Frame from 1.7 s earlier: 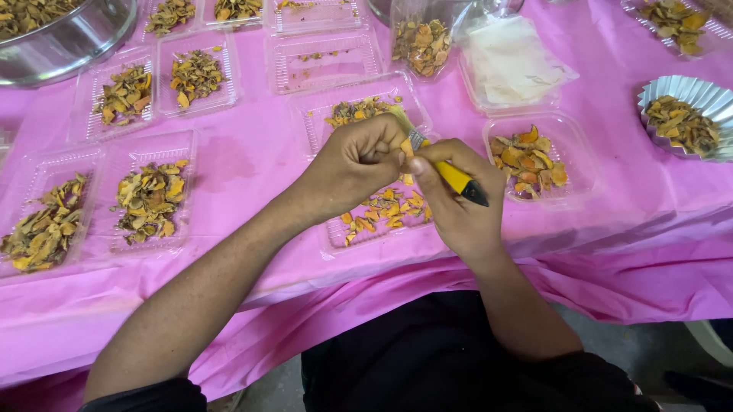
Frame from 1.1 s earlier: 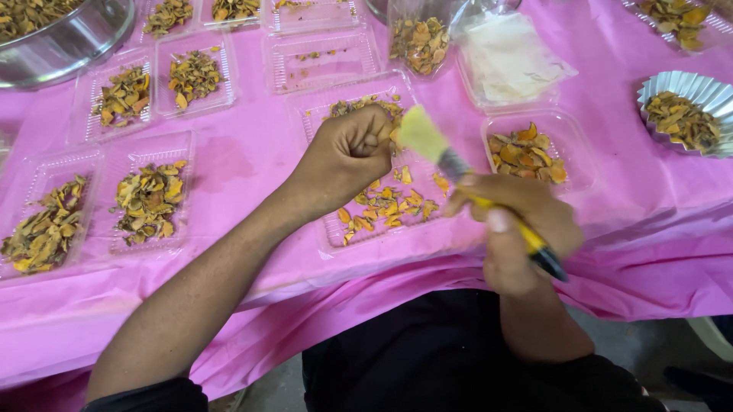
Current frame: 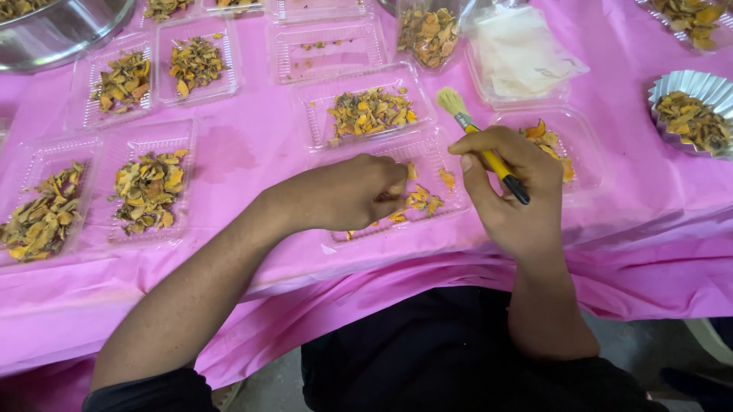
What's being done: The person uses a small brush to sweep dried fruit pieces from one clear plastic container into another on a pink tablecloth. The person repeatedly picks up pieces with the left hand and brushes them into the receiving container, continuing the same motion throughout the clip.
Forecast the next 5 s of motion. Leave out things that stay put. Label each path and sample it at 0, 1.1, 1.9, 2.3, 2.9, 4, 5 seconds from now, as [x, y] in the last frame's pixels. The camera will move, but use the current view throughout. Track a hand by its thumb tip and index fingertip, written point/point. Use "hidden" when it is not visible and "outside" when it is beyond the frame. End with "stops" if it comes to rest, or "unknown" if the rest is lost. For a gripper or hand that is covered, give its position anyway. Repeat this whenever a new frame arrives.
yellow-handled brush: [483, 145] [638, 110] [471, 156] [460, 157] [460, 159] [502, 176] [460, 155]
dried orange slice: hidden [411, 169] [437, 162] [425, 161] [418, 158] [412, 140] [427, 157]
left hand: [395, 205]/[387, 202] [416, 176]/[400, 179] [427, 158]/[434, 172] [418, 166]/[428, 177] [410, 166]/[412, 170] [402, 152]/[402, 158] [413, 172]/[410, 174]
right hand: [467, 154]/[453, 147] [610, 101]/[603, 105] [445, 159]/[444, 154] [433, 166]/[431, 160] [435, 172]/[428, 160] [506, 170]/[483, 161] [450, 149]/[437, 152]

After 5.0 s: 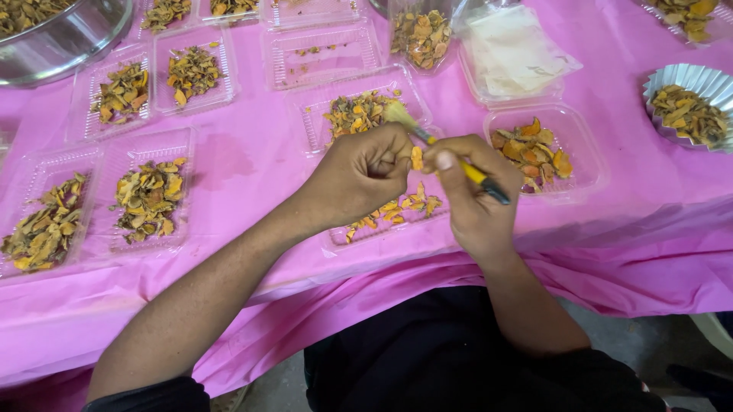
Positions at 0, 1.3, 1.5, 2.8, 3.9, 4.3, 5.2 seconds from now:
yellow-handled brush: [449, 154] [483, 156] [577, 117] [476, 166] [496, 147] [459, 160] [496, 177]
dried orange slice: [417, 158] [461, 146] hidden hidden hidden hidden hidden
dried orange slice: hidden hidden hidden [394, 174] [401, 149] [423, 166] [404, 142]
left hand: [404, 173]/[402, 175] [413, 191]/[412, 184] [376, 204]/[375, 210] [393, 175]/[367, 192] [389, 156]/[384, 163] [408, 170]/[407, 181] [393, 148]/[376, 161]
right hand: [439, 149]/[426, 152] [464, 151]/[469, 143] [574, 101]/[559, 98] [464, 164]/[450, 166] [478, 160]/[453, 148] [429, 166]/[423, 164] [505, 165]/[477, 160]

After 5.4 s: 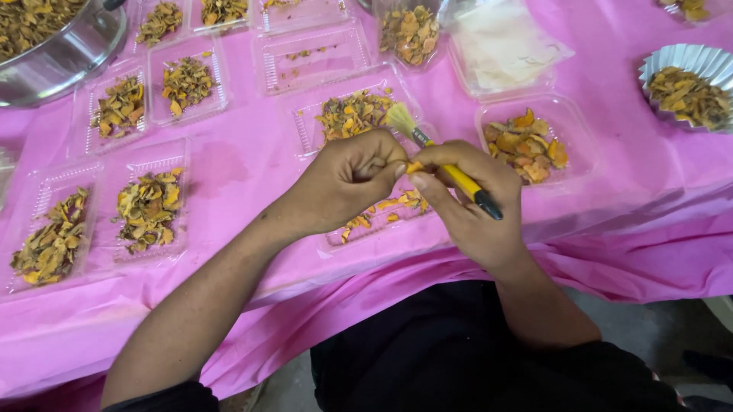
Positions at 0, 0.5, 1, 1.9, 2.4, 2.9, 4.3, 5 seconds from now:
yellow-handled brush: [443, 162] [596, 113] [471, 138] [450, 154] [477, 144] [459, 190] [440, 158] [436, 168]
elongated dried orange slice: [435, 175] [435, 175] [435, 175] [402, 150] [391, 142] [377, 128] [403, 158] [401, 172]
left hand: [403, 168]/[388, 182] [399, 198]/[383, 200] [375, 205]/[366, 214] [394, 161]/[402, 162] [384, 152]/[385, 159] [365, 139]/[353, 150] [400, 155]/[402, 167] [399, 172]/[403, 178]
right hand: [414, 174]/[414, 162] [582, 101]/[559, 99] [433, 178]/[431, 160] [408, 154]/[406, 152] [471, 147]/[447, 140] [471, 177]/[433, 174] [404, 160]/[411, 157] [403, 175]/[400, 173]

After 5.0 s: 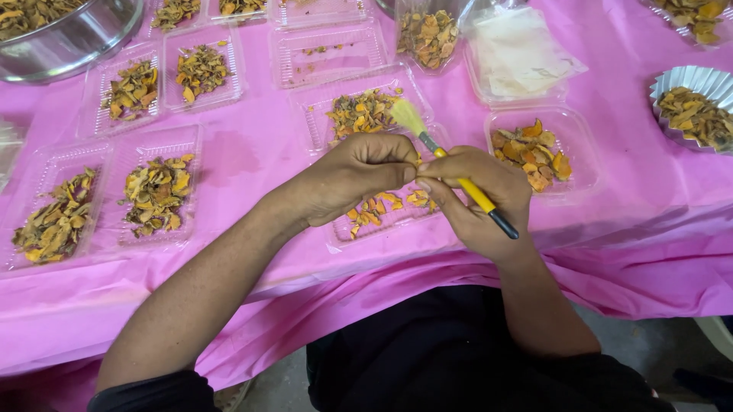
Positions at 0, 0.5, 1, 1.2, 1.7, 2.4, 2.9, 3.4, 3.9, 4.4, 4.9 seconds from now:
yellow-handled brush: [455, 169] [495, 167] [484, 200] [500, 189] [498, 163] [545, 142] [458, 158] [452, 152] [454, 154] [464, 148] [485, 200]
elongated dried orange slice: [418, 172] [411, 154] [396, 136] [398, 140] [469, 146] hidden hidden hidden hidden hidden hidden
dried orange slice: hidden hidden hidden hidden hidden hidden hidden hidden [414, 163] [407, 156] [398, 147]
left hand: [416, 172]/[420, 178] [397, 163]/[398, 166] [387, 156]/[375, 152] [389, 158]/[388, 159] [407, 167]/[411, 168] [409, 208]/[416, 214] [412, 164]/[408, 160] [413, 178]/[406, 175] [409, 162]/[414, 166] [400, 166]/[395, 169] [390, 161]/[388, 160]
right hand: [421, 175]/[419, 172] [487, 161]/[471, 154] [480, 208]/[461, 177] [494, 171]/[468, 162] [469, 164]/[474, 158] [538, 136]/[519, 133] [416, 165]/[419, 158] [415, 160]/[421, 155] [420, 156]/[415, 157] [444, 139]/[421, 140] [473, 196]/[456, 198]

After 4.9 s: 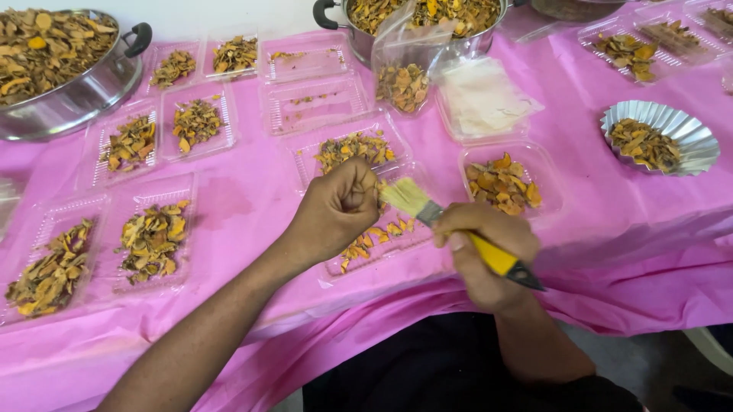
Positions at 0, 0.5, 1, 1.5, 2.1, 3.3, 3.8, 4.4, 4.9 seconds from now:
yellow-handled brush: [462, 235] [455, 239] [466, 240] [485, 233] [432, 203] [453, 240] [464, 194] [540, 153] [447, 198]
dried orange slice: [381, 189] [385, 191] [385, 198] [384, 193] [405, 199] [374, 185] [397, 198] hidden hidden
left hand: [376, 202]/[373, 201] [382, 209]/[378, 208] [381, 204]/[380, 205] [380, 203]/[374, 204] [391, 212]/[393, 215] [370, 204]/[372, 202] [382, 215]/[386, 216] [372, 231]/[361, 243] [386, 222]/[375, 231]
right hand: [451, 232]/[436, 234] [444, 237]/[433, 229] [459, 238]/[445, 220] [500, 226]/[475, 217] [401, 205]/[407, 206] [451, 242]/[429, 228] [455, 195]/[431, 187] [529, 155]/[513, 144] [419, 206]/[415, 200]

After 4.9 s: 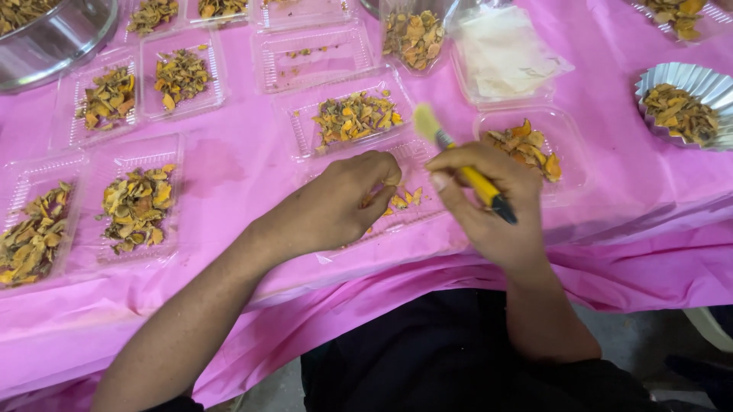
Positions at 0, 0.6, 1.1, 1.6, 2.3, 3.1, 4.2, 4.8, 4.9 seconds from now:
yellow-handled brush: [465, 166] [452, 168] [441, 170] [436, 167] [447, 209] [451, 178] [454, 165] [579, 123] [572, 124]
dried orange slice: hidden [414, 178] [405, 176] [398, 170] [382, 153] [411, 173] [409, 172] hidden hidden
left hand: [393, 191]/[380, 200] [399, 186]/[401, 192] [394, 189]/[398, 195] [394, 187]/[395, 193] [376, 167]/[355, 169] [404, 181]/[406, 186] [396, 174]/[403, 180] [329, 193]/[324, 206] [325, 191]/[325, 208]
right hand: [432, 173]/[428, 167] [423, 171]/[418, 169] [408, 174]/[400, 173] [403, 174]/[399, 168] [446, 207]/[426, 193] [420, 180]/[412, 178] [426, 171]/[414, 158] [569, 123]/[547, 113] [559, 123]/[537, 112]

